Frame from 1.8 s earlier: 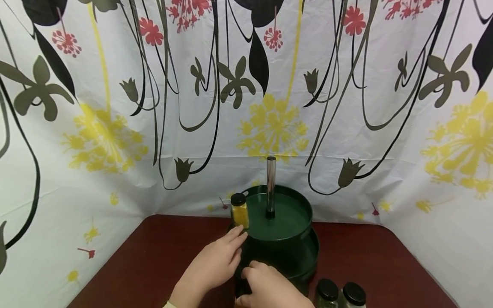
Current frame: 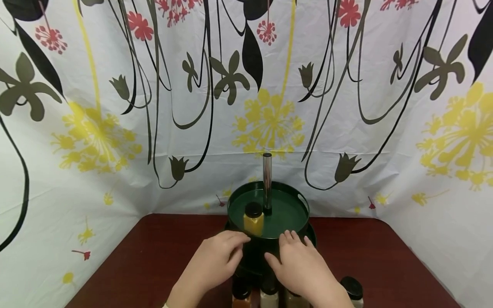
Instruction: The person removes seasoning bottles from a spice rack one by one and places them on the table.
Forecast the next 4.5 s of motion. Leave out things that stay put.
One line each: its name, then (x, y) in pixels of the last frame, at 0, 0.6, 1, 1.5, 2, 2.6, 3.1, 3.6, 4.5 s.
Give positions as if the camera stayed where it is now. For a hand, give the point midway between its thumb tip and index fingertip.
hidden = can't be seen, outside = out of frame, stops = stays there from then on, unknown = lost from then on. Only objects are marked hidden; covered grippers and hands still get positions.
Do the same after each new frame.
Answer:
yellow spice bottle with black cap: (253, 220) (253, 220) (253, 220) (264, 223) (273, 225) (278, 224) (267, 221) (252, 226) (212, 295)
left hand: (252, 244) (251, 243) (251, 247) (252, 248) (253, 248) (252, 249) (241, 242) (227, 222) (223, 226)
right hand: (277, 247) (281, 237) (265, 225) (264, 225) (274, 220) (284, 213) (274, 210) (257, 213) (211, 296)

